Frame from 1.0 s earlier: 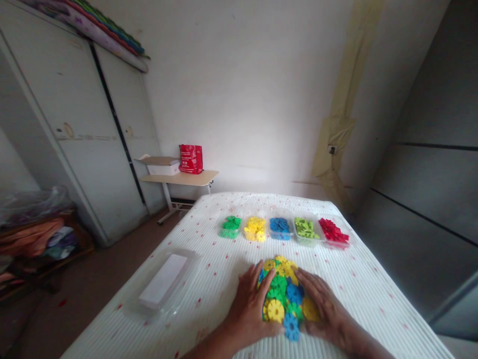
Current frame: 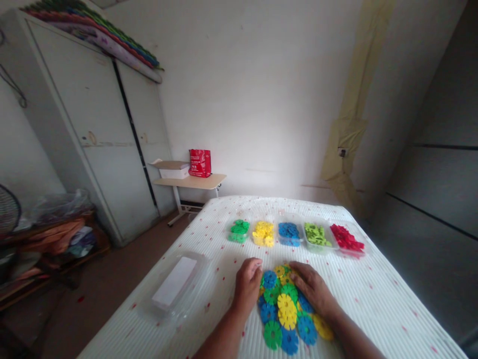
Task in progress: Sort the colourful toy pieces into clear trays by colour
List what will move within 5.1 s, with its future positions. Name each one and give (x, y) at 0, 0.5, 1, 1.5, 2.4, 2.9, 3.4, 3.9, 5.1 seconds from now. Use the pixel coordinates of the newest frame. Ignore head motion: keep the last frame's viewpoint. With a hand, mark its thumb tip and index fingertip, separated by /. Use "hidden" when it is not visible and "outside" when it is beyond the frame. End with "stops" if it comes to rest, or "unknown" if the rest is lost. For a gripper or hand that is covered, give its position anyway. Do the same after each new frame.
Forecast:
left hand: (260, 268)/(263, 262) (260, 267)/(264, 264) (260, 268)/(265, 264) (259, 267)/(264, 264) (270, 281)/(278, 269) (267, 279)/(276, 270) (266, 284)/(276, 273) stops
right hand: (292, 274)/(289, 265) (292, 275)/(288, 266) (292, 275)/(287, 266) (294, 272)/(287, 267) (293, 277)/(286, 270) (304, 266)/(296, 263) (300, 276)/(293, 267) (296, 279)/(292, 272) (306, 269)/(311, 274)

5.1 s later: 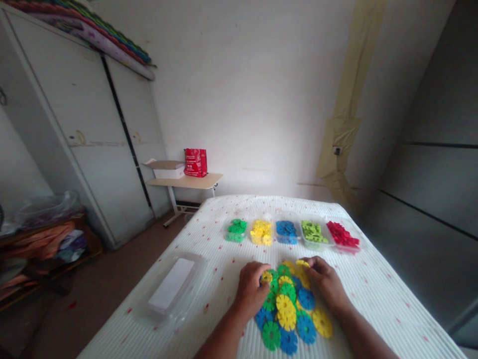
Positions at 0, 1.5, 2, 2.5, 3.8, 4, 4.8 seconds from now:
yellow snowflake disc: (302, 263) (306, 272) (306, 273) (306, 276) (308, 272) (297, 262) hidden
left hand: (262, 284)/(271, 269) (263, 284)/(270, 269) (263, 283)/(271, 269) (263, 283)/(270, 269) (261, 283)/(270, 268) (261, 282)/(270, 269) (248, 287)/(261, 266)
right hand: (304, 266)/(309, 270) (308, 271)/(305, 263) (309, 271)/(305, 266) (308, 279)/(301, 269) (310, 277)/(303, 274) (300, 265)/(294, 265) (321, 270)/(317, 269)

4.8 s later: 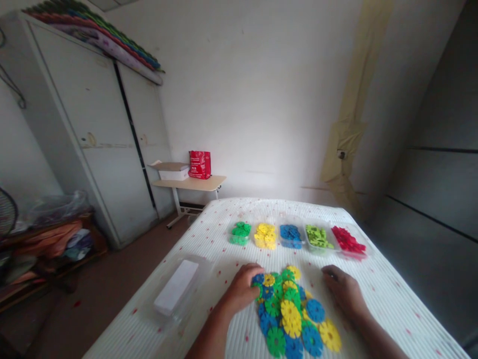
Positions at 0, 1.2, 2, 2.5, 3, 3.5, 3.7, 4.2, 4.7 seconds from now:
blue snowflake disc: (261, 293) (261, 293) (262, 292) (261, 293) (261, 290) (274, 282) (275, 285) (283, 294) hidden
left hand: (252, 291)/(265, 271) (251, 278)/(257, 271) (255, 301)/(267, 286) (254, 301)/(268, 284) (257, 293)/(263, 284) (270, 285)/(267, 283) (272, 289)/(270, 288) (269, 290)/(273, 286) (253, 275)/(260, 274)
right hand: (327, 277)/(322, 275) (323, 277)/(318, 277) (323, 277)/(317, 277) (323, 278)/(317, 276) (322, 278)/(318, 278) (299, 282)/(294, 278) (288, 295)/(281, 286) (291, 298)/(289, 298) (307, 240)/(306, 241)

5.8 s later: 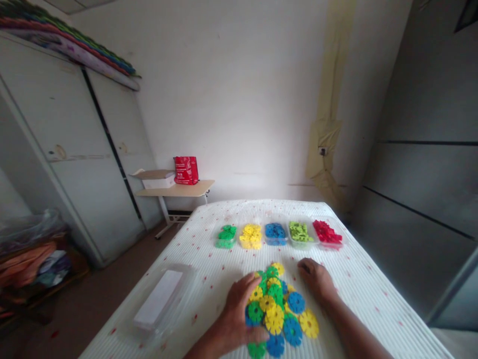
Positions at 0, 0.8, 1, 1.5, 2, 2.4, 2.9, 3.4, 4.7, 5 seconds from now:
pile of mixed-colour toy discs: (276, 310) (279, 296) (274, 293) (274, 293) (265, 298) (262, 303) stops
blue snowflake disc: hidden (277, 282) (277, 282) (277, 282) (277, 282) (277, 282) (278, 280) (290, 268) (273, 233) hidden
left hand: (266, 339)/(260, 282) (282, 323)/(278, 286) (271, 311)/(267, 278) (269, 311)/(262, 275) (243, 279)/(245, 266) (230, 270)/(234, 268) (229, 271)/(234, 269) (230, 271)/(232, 267) (231, 272)/(233, 269) (234, 274)/(236, 269)
right hand: (303, 269)/(299, 271) (303, 268)/(299, 270) (303, 268)/(299, 270) (302, 269)/(299, 271) (303, 270)/(298, 271) (282, 276)/(277, 267) (281, 288)/(276, 274) (290, 273)/(293, 272) (290, 234)/(284, 228) (303, 268)/(297, 271)

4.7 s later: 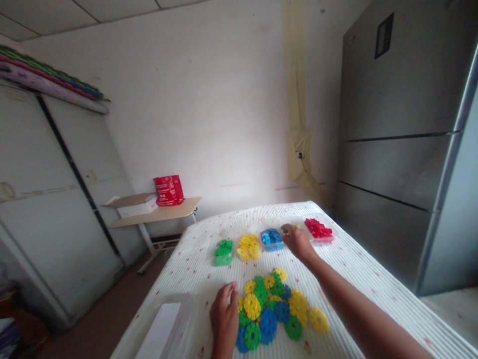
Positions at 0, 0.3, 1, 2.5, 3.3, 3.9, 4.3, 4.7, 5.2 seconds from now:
blue snowflake disc: hidden hidden (270, 320) (268, 319) (260, 296) (232, 287) (231, 288) (231, 287) (242, 291)
left hand: (234, 288)/(236, 285) (238, 290)/(239, 284) (276, 327)/(272, 315) (271, 324)/(271, 313) (263, 303)/(260, 290) (233, 289)/(227, 284) (232, 289)/(226, 281) (232, 289)/(225, 282) (241, 294)/(238, 280)
right hand: (285, 236)/(279, 232) (303, 266)/(299, 271) (306, 271)/(302, 275) stops

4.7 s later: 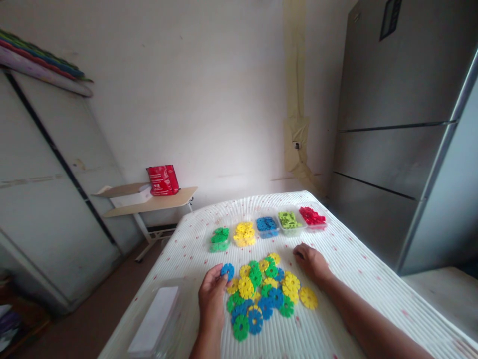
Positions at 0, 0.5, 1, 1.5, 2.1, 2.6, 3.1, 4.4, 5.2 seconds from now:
blue snowflake disc: (227, 271) (238, 275) (257, 280) (263, 283) (268, 225) hidden hidden hidden hidden
yellow snowflake disc: (246, 287) (246, 287) (246, 287) (246, 287) (246, 287) (245, 285) (244, 289) (242, 275) (239, 276)
left hand: (228, 273)/(221, 267) (237, 277)/(234, 265) (254, 283)/(249, 264) (258, 288)/(253, 264) (232, 277)/(233, 269) (247, 290)/(246, 275) (248, 294)/(247, 280) (242, 276)/(245, 275) (234, 281)/(238, 281)
right hand: (300, 257)/(295, 259) (299, 256)/(295, 259) (273, 276)/(269, 276) (272, 288)/(268, 287) (273, 226)/(271, 222) (296, 253)/(291, 254) (294, 256)/(288, 256) stops

